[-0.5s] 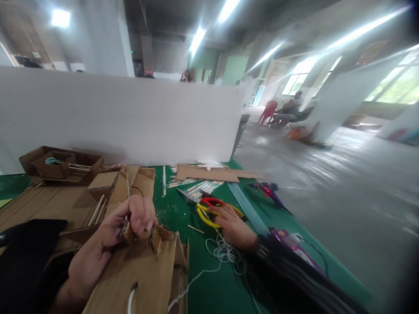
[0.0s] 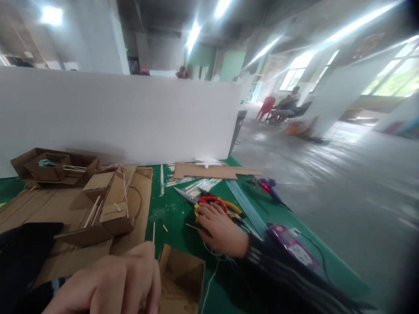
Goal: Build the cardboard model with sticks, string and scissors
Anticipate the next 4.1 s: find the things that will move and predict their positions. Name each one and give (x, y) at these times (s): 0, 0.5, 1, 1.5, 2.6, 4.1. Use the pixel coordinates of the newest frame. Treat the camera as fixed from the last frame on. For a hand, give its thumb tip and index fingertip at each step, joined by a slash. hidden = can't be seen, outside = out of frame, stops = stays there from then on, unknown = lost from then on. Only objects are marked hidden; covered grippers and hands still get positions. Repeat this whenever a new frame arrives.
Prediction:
cardboard model with two upright tabs: hidden (166, 283) (169, 287) (166, 288) (169, 283) (179, 282)
short wooden stick: (193, 227) (195, 213) (189, 250) (181, 249) (180, 246) (175, 248)
right hand: (204, 228)/(197, 223) (198, 213)/(196, 214) (208, 250)/(203, 259) (200, 244)/(195, 250) (202, 246)/(197, 249) (201, 243)/(197, 250)

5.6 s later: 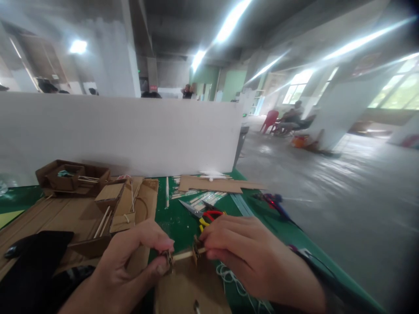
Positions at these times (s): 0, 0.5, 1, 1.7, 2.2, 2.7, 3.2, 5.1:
left hand: (158, 259)/(166, 246) (158, 258)/(164, 246) (159, 261)/(167, 267) (158, 260)/(165, 264) (159, 256)/(165, 263) (160, 255)/(167, 255) (161, 257)/(167, 260) unknown
right hand: (209, 249)/(208, 257) (207, 248)/(211, 258) (215, 248)/(211, 257) (208, 248)/(208, 256) (203, 247)/(202, 245) (213, 245)/(213, 255) (208, 246)/(206, 255) (208, 247)/(206, 252)

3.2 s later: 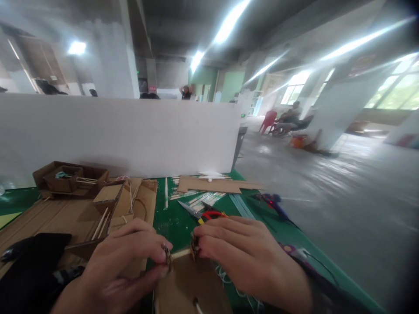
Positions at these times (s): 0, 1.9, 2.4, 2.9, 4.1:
cardboard model with two upright tabs: (189, 284) (191, 284) (168, 269) (166, 267) (171, 262)
short wooden stick: (182, 253) (183, 252) (173, 234) (172, 233) (172, 230)
right hand: (205, 247)/(203, 256) (205, 247)/(203, 253) (193, 240)/(189, 243) (192, 236)/(186, 240) (194, 230)/(186, 232)

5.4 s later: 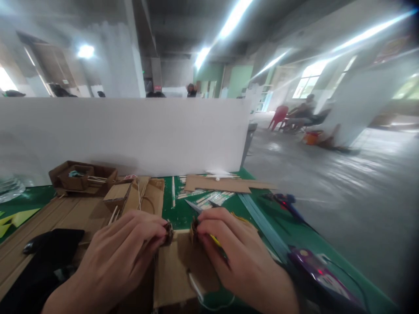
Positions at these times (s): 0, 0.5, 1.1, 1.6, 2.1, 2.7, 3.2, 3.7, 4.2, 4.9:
cardboard model with two upright tabs: (185, 266) (185, 266) (184, 266) (184, 267) (171, 283) stops
short wooden stick: (182, 231) (182, 231) (182, 230) (182, 231) (167, 237) stops
left hand: (157, 236)/(161, 237) (156, 236)/(162, 237) (157, 236)/(163, 237) (157, 237)/(162, 237) (159, 243)/(162, 228) (162, 256)/(165, 222) stops
right hand: (206, 231)/(198, 235) (208, 230)/(199, 234) (208, 229)/(198, 233) (205, 239)/(196, 227) (187, 232)/(182, 240) (186, 231)/(181, 239) (185, 233)/(182, 241) (185, 234)/(181, 244) (184, 233)/(182, 242) (185, 235)/(181, 240)

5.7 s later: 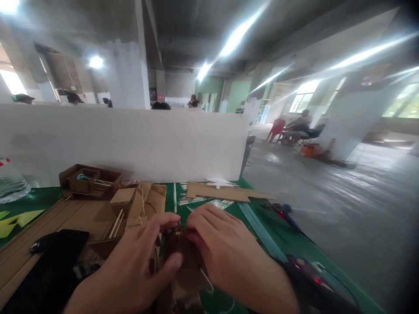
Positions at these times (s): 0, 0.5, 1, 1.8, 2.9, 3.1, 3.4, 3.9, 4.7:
left hand: (172, 251)/(176, 221) (177, 267)/(174, 218) (184, 301)/(185, 224) (178, 283)/(187, 225) (177, 238)/(184, 225) stops
right hand: (194, 232)/(190, 239) (193, 228)/(187, 231) (192, 231)/(187, 236) (193, 230)/(194, 238) (197, 231)/(196, 246) (196, 231)/(197, 247) (195, 232)/(196, 249) (194, 231)/(190, 243) (194, 227)/(191, 237)

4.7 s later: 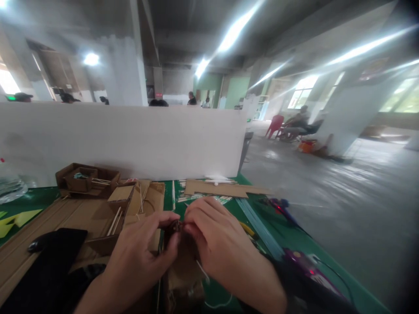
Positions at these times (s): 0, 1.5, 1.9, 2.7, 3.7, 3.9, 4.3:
short wooden stick: (177, 228) (176, 229) (175, 228) (184, 228) (193, 229) stops
left hand: (173, 231)/(178, 219) (173, 232)/(177, 220) (172, 232)/(176, 220) (178, 230)/(181, 225) (184, 227)/(184, 238) (184, 226)/(183, 233) (183, 227)/(180, 240)
right hand: (191, 222)/(188, 231) (188, 225)/(182, 232) (190, 222)/(186, 235) (202, 234)/(193, 213) (194, 236)/(187, 223) stops

